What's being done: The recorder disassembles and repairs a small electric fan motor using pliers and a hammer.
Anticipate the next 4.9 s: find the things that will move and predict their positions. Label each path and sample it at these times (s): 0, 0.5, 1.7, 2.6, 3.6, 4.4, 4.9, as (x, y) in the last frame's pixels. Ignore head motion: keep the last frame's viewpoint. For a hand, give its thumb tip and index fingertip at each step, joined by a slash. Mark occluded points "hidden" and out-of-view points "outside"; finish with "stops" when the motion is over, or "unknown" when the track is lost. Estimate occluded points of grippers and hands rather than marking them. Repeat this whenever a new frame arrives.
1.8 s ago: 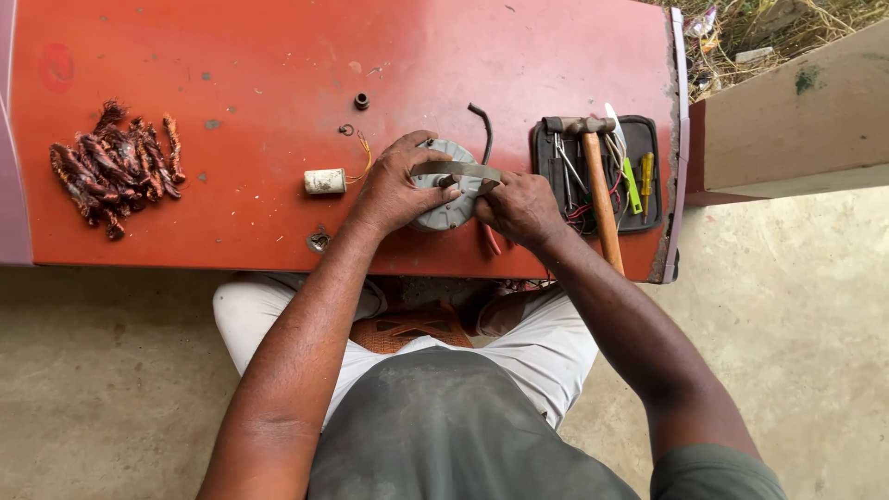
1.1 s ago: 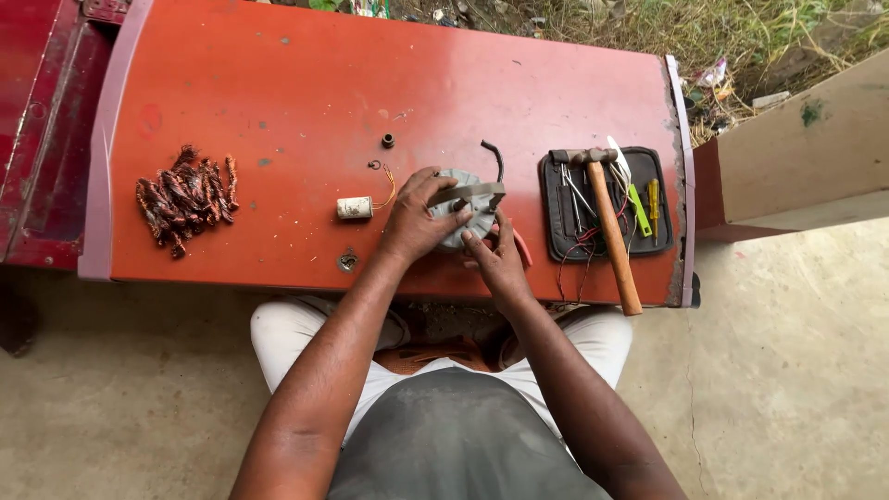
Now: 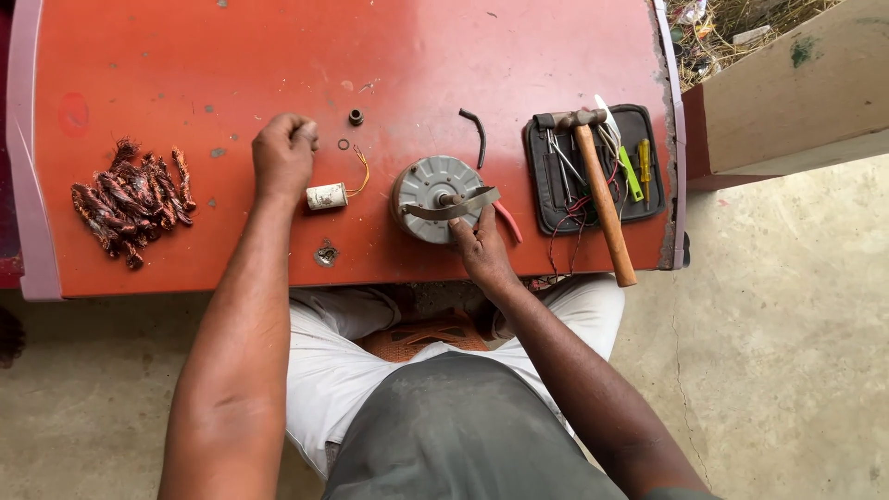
grey fan motor with metal bracket: (439, 200) (434, 208) (421, 212) stops
left hand: (316, 125)/(316, 128) (330, 250)/(349, 265) (385, 243)/(385, 236) (430, 314)/(432, 295) (429, 185)/(435, 162) (425, 174)/(414, 157) (429, 181)/(423, 161)
right hand: (455, 219)/(468, 200) (445, 224)/(469, 191) (443, 214)/(454, 182) (430, 310)/(429, 310) (459, 235)/(452, 231) (488, 221)/(487, 217) (471, 253)/(497, 206)

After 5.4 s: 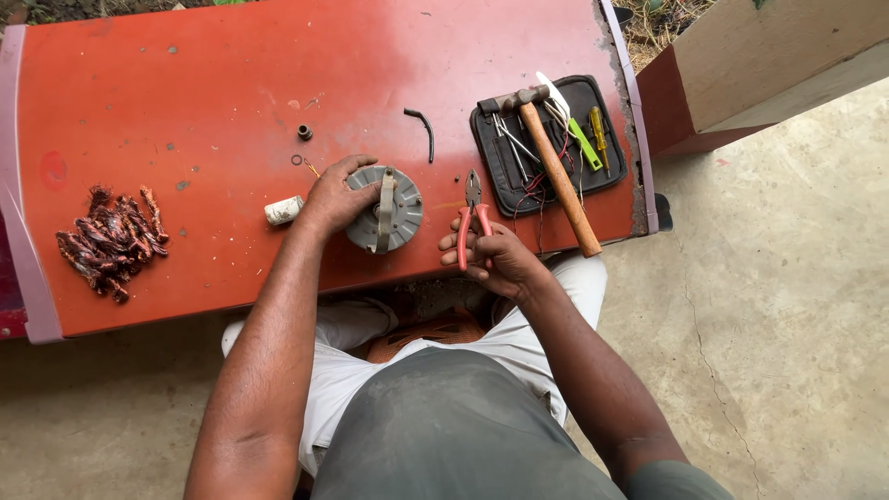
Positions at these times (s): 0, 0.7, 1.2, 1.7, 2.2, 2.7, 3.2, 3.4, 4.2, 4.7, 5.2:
red-handled pliers: (472, 214) (439, 168) (425, 156) (432, 170) (433, 170) (424, 157) (439, 181) (432, 165) (434, 175) (490, 219) (492, 154)
left hand: (389, 187)/(375, 161) (398, 209)/(396, 175) (395, 213)/(400, 178) (394, 212)/(398, 177) (397, 212)/(398, 179) (398, 213)/(399, 180) (400, 212)/(398, 177) (400, 211)/(400, 177) (399, 211)/(397, 180) (394, 208)/(395, 176) (389, 197)/(384, 174)
right hand: (470, 242)/(460, 227) (470, 176)/(456, 138) (452, 158)/(430, 129) (450, 191)/(454, 160) (453, 182)/(451, 145) (444, 175)/(433, 147) (452, 199)/(459, 172) (453, 167)/(443, 133) (455, 192)/(452, 167) (489, 252)/(492, 222) (491, 187)/(507, 159)

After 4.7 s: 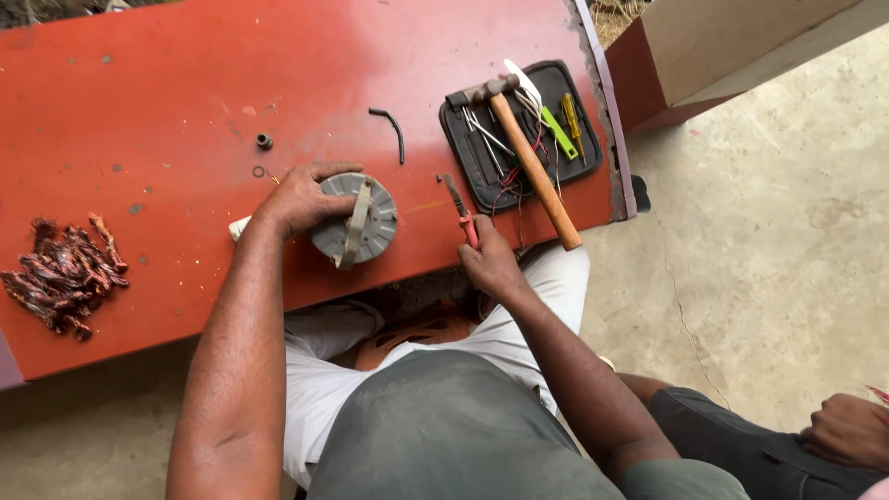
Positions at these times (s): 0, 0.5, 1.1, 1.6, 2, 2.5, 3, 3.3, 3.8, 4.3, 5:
grey fan motor with metal bracket: (354, 218) (353, 212) (348, 202) (347, 198) (346, 196) (348, 196) (351, 196) (362, 184) (350, 199) stops
red-handled pliers: (463, 214) (460, 142) (463, 150) stops
small dark metal nut: (439, 178) (439, 178) (422, 201) (406, 224) (392, 243) (375, 248) (378, 240) (383, 238) (375, 242) stops
left hand: (361, 207)/(360, 171) (356, 195)/(348, 169) (342, 187)/(333, 164) (338, 175)/(329, 164) (336, 175)/(329, 164) (340, 175)/(329, 165) (341, 172)/(328, 164) (355, 165)/(331, 154) (341, 176)/(330, 168) (340, 177)/(327, 167) (317, 176)/(320, 169)
right hand: (467, 243)/(468, 211) (464, 173)/(479, 142) (436, 186)/(436, 178) (401, 245)/(398, 236) (400, 234)/(396, 240) (386, 242)/(384, 237) (392, 233)/(386, 235) (396, 235)/(393, 232) (388, 237)/(385, 234) stops

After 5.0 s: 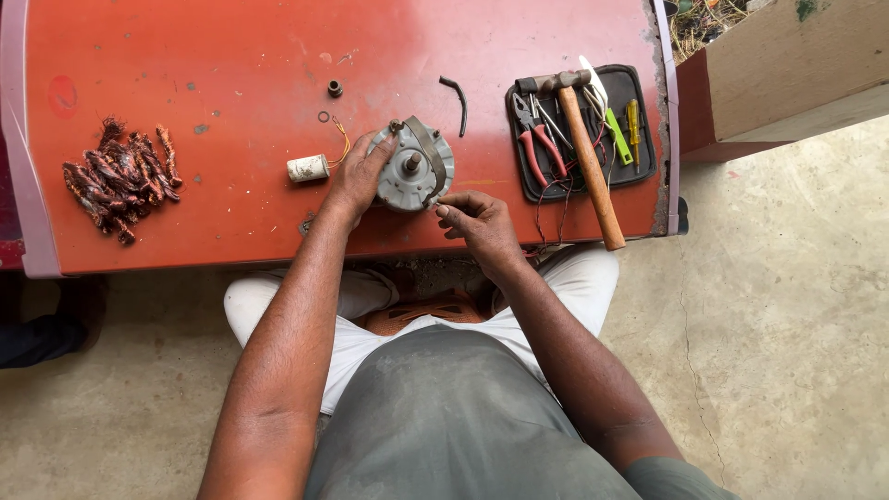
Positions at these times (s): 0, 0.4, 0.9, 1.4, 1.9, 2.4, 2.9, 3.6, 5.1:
grey fan motor with metal bracket: (410, 167) (411, 167) (413, 170) (416, 174) (418, 180) (412, 184) (412, 180) (407, 136) (412, 132)
left hand: (391, 137)/(388, 134) (387, 139)/(391, 138) (392, 142)/(399, 142) (398, 144)/(392, 137) (403, 152)/(387, 142) (406, 191)/(380, 168) (411, 186)/(402, 174) (429, 164)/(369, 107) (423, 157)/(370, 111)
right hand: (441, 209)/(437, 204) (461, 203)/(460, 198) (476, 175)/(474, 180) (460, 180)/(460, 173) (451, 190)/(450, 181) (477, 193)/(473, 193) (483, 197)/(480, 203) (481, 207)/(480, 203) (390, 196)/(376, 179)

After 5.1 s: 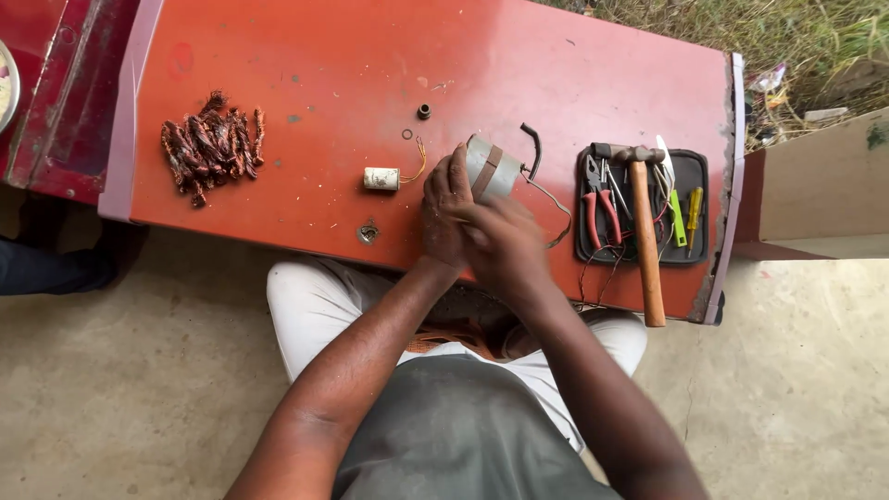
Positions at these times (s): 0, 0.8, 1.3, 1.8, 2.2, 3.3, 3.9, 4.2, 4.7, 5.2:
grey fan motor with metal bracket: (489, 171) (487, 185) (485, 182) (480, 190) (475, 195) (483, 205) stops
white capacitor with yellow wires: (382, 179) (604, 213) (593, 246) (559, 242) (547, 223) (563, 170) (534, 162) (534, 162) (536, 163) (523, 167)
left hand: (491, 196)/(457, 145) (501, 225)/(462, 145) (492, 216)/(458, 142) (458, 192)/(444, 159) (460, 190)/(443, 161) (467, 195)/(473, 185) (496, 205)/(492, 197) (500, 203)/(493, 199) (500, 203)/(497, 186) (498, 199)/(495, 202)
right hand: (461, 229)/(454, 210) (605, 222)/(605, 184) (595, 249)/(594, 226) (560, 246)/(557, 214) (549, 226)/(547, 202) (559, 177)/(578, 154) (531, 170)/(546, 143) (526, 175)/(553, 149) (535, 177)/(553, 152) (525, 177)/(541, 157)

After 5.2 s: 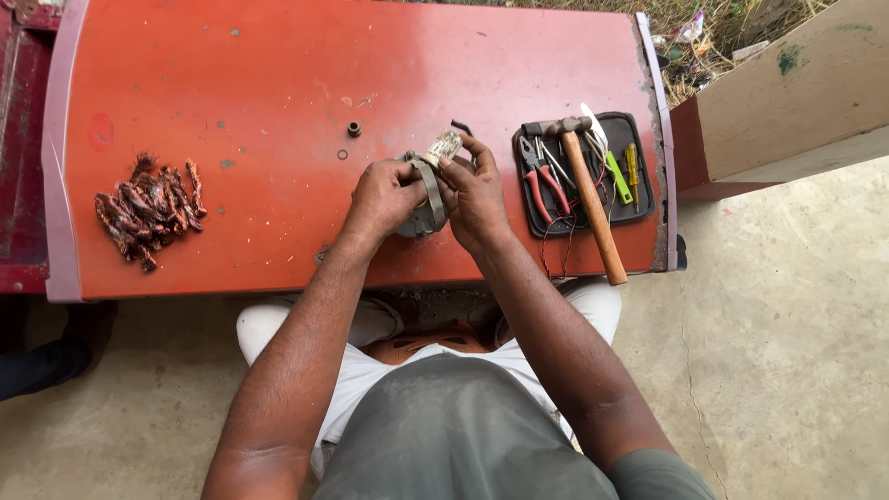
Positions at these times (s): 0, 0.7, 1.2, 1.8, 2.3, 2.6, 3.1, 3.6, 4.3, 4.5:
grey fan motor with metal bracket: (417, 197) (412, 197) (406, 198) (402, 197) (400, 195) (401, 196) (400, 188) (405, 189) stops
white capacitor with yellow wires: (442, 150) (431, 150) (417, 148) (428, 153) (430, 154) (422, 162) (416, 163) (420, 170) (420, 172) (412, 164)
left hand: (427, 187)/(426, 191) (420, 173)/(417, 180) (403, 177)/(409, 180) (404, 172)/(401, 181) (401, 167)/(409, 171) (389, 165)/(397, 169) (389, 196)/(394, 184) (397, 210)/(394, 190) (400, 205)/(398, 196) (407, 200)/(398, 191)
right hand: (446, 159)/(460, 138) (429, 168)/(421, 178) (424, 176)/(422, 182) (421, 185)/(422, 188) (418, 188)/(420, 188) (416, 200)/(420, 192) (408, 206)/(412, 202) (405, 202)/(402, 210) (412, 226)/(411, 208) (424, 211)/(423, 206)

